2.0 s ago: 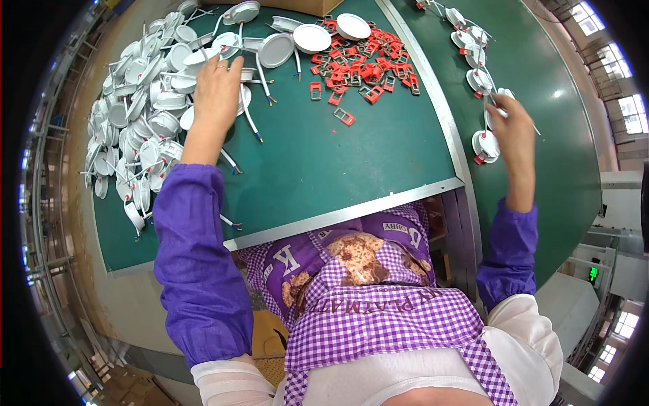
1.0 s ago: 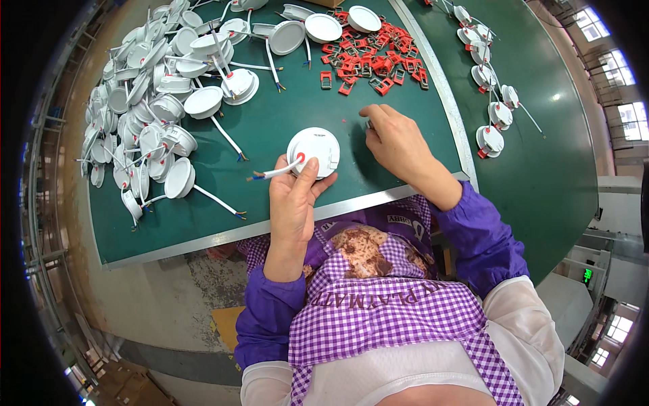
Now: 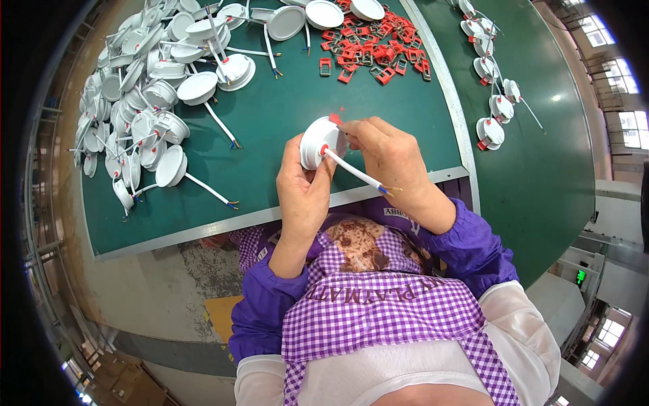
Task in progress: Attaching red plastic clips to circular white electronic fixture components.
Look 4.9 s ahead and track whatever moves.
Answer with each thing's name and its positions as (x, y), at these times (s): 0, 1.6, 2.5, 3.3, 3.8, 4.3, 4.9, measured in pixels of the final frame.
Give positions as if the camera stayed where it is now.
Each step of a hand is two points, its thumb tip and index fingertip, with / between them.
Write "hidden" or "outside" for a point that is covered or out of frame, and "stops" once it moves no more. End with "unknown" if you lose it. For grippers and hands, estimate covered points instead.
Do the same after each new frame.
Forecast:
round white light fixture with cable: (322, 143) (323, 165) (305, 155) (297, 144) (335, 149) (402, 127) (500, 143)
round white light fixture with cable: (235, 71) (235, 71) (235, 71) (235, 71) (235, 71) (235, 71) (255, 64)
red plastic spring clip: (336, 121) (308, 160) hidden (275, 167) (303, 170) (374, 136) (444, 143)
red plastic spring clip: (346, 74) (350, 80) (335, 139) (318, 127) (353, 126) (443, 124) (518, 131)
left hand: (330, 151)/(318, 134) (335, 173)/(312, 134) (287, 156)/(275, 144) (299, 155)/(279, 137) (334, 157)/(315, 133) (382, 128)/(364, 96) (259, 67)/(250, 56)
right hand: (359, 142)/(348, 127) (363, 83)/(357, 76) (347, 137)/(346, 136) (330, 141)/(329, 136) (360, 143)/(352, 115) (436, 125)/(429, 104) (403, 86)/(399, 69)

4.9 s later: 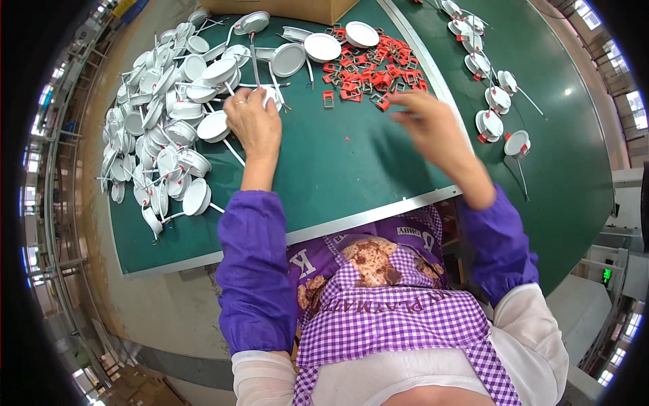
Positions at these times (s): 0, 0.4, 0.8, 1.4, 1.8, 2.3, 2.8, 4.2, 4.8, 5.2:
round white light fixture with cable: (267, 99) (266, 102) (311, 157) (313, 164) (316, 164) (325, 169) (326, 170) (322, 180) (339, 183) (355, 190)
red plastic spring clip: (440, 161) (484, 162) stops
red plastic spring clip: (329, 99) (327, 115) (325, 135) (329, 147) (333, 144) (346, 150) hidden hidden hidden hidden
red plastic spring clip: (382, 103) (382, 103) (382, 103) (382, 103) (382, 103) (382, 103) (385, 101) (335, 163) (353, 163) (376, 169)
left hand: (271, 102)/(261, 91) (274, 92)/(257, 88) (303, 144)/(289, 131) (320, 162)/(302, 144) (326, 164)/(310, 144) (332, 180)/(320, 160) (327, 183)/(311, 160) (337, 179)/(321, 161) (352, 188)/(343, 168) (367, 200)/(362, 177)
right hand: (402, 111)/(397, 96) (336, 116)/(332, 110) (335, 146)/(335, 139) (345, 161)/(341, 150) (349, 160)/(346, 149) (350, 167)/(346, 143) (383, 108)/(381, 92) (354, 173)/(348, 163) (362, 176)/(360, 150) (372, 192)/(364, 156)

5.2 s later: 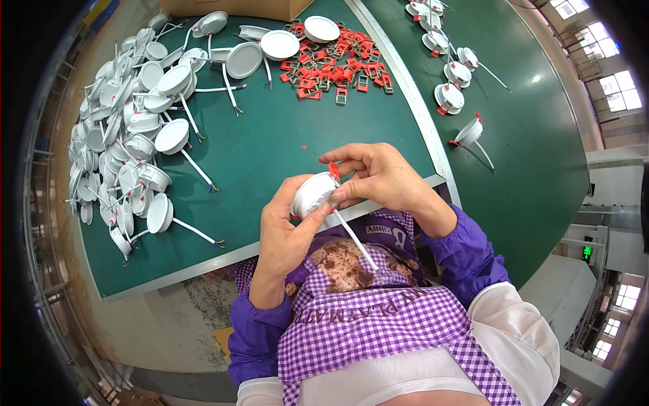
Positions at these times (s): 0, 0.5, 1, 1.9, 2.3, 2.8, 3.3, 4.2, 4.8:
round white light fixture with cable: (314, 195) (463, 113) (452, 98) stops
round white light fixture with cable: (220, 55) hidden hidden (256, 162) (289, 180) (303, 169) (297, 166) (299, 183) (291, 186)
round white light fixture with cable: (244, 60) (247, 56) (252, 91) stops
red plastic spring clip: hidden (443, 109) (432, 96) stops
red plastic spring clip: (334, 171) (482, 103) (473, 104) stops
red plastic spring clip: (342, 95) (342, 95) (343, 92) (324, 115) (402, 119) (322, 150) (317, 148) (323, 168) hidden
left hand: (329, 204)/(321, 179) (254, 60)/(234, 31) (253, 102)/(244, 85) (216, 153)/(243, 132) (287, 178)/(265, 148) (309, 175)/(295, 156) (304, 174)/(289, 158) (303, 190)/(293, 171) (288, 185)/(282, 170)
right hand: (333, 194)/(322, 157) (469, 111)/(470, 97) (341, 98)/(354, 97) (331, 118)/(334, 120) (406, 125)/(401, 121) (335, 159)/(338, 151) (329, 167)/(330, 158) (352, 151)/(348, 128) (355, 121)/(358, 113)

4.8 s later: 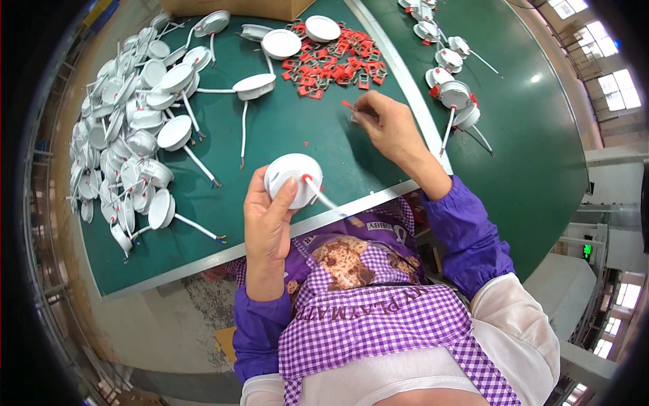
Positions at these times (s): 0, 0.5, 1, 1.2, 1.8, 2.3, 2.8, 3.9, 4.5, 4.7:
round white light fixture with cable: (294, 181) (276, 187) (281, 183) (283, 182) (295, 182) (377, 177) (475, 130) stops
round white light fixture with cable: (255, 86) (255, 86) (255, 86) (255, 86) (255, 86) (255, 86) (253, 86) (288, 154) (289, 167) (295, 170)
red plastic spring clip: (349, 107) (304, 171) (287, 166) (289, 164) (303, 161) (386, 151) (474, 147) stops
red plastic spring clip: hidden (355, 114) (355, 114) (355, 114) (355, 114) (355, 114) (355, 114) (310, 138) (315, 153) (321, 158)
left hand: (291, 180)/(285, 166) (297, 178)/(288, 165) (305, 175)/(292, 158) (306, 176)/(293, 159) (317, 185)/(306, 165) (379, 189)/(371, 159) (259, 95)/(255, 75) (295, 161)/(281, 154) (293, 175)/(279, 163) (293, 176)/(285, 162)
right hand: (356, 118)/(359, 111) (329, 170)/(326, 163) (324, 171)/(316, 163) (328, 173)/(319, 166) (329, 174)/(324, 154) (401, 165)/(392, 146) (375, 130)/(378, 120) (323, 150)/(321, 146) (321, 167)/(317, 140) (324, 173)/(318, 152)

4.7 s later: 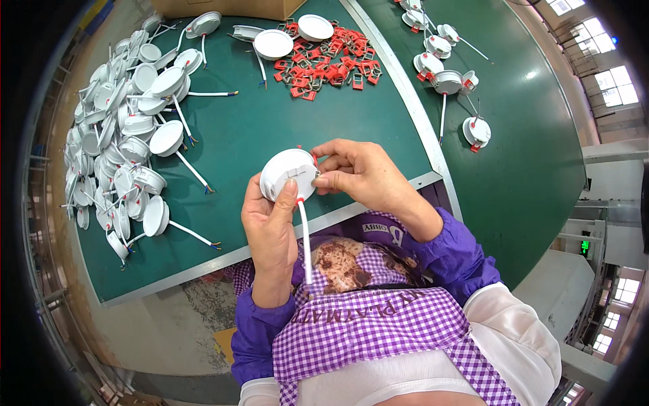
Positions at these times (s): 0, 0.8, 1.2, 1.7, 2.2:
round white light fixture with cable: (289, 176) (281, 175) (287, 188) (281, 185) (289, 185)
red plastic spring clip: (315, 162) hidden hidden hidden (270, 207)
red plastic spring clip: (358, 81) (340, 107) (330, 121) (299, 163) (309, 158)
left hand: (287, 181)/(279, 166) (281, 191)/(271, 165) (289, 185)/(284, 168) (296, 181)/(283, 167) (307, 190)/(294, 171)
right hand: (319, 177)/(313, 155) (353, 116)/(352, 109) (346, 125)/(349, 120) (318, 178)/(312, 167) (320, 180)/(315, 153)

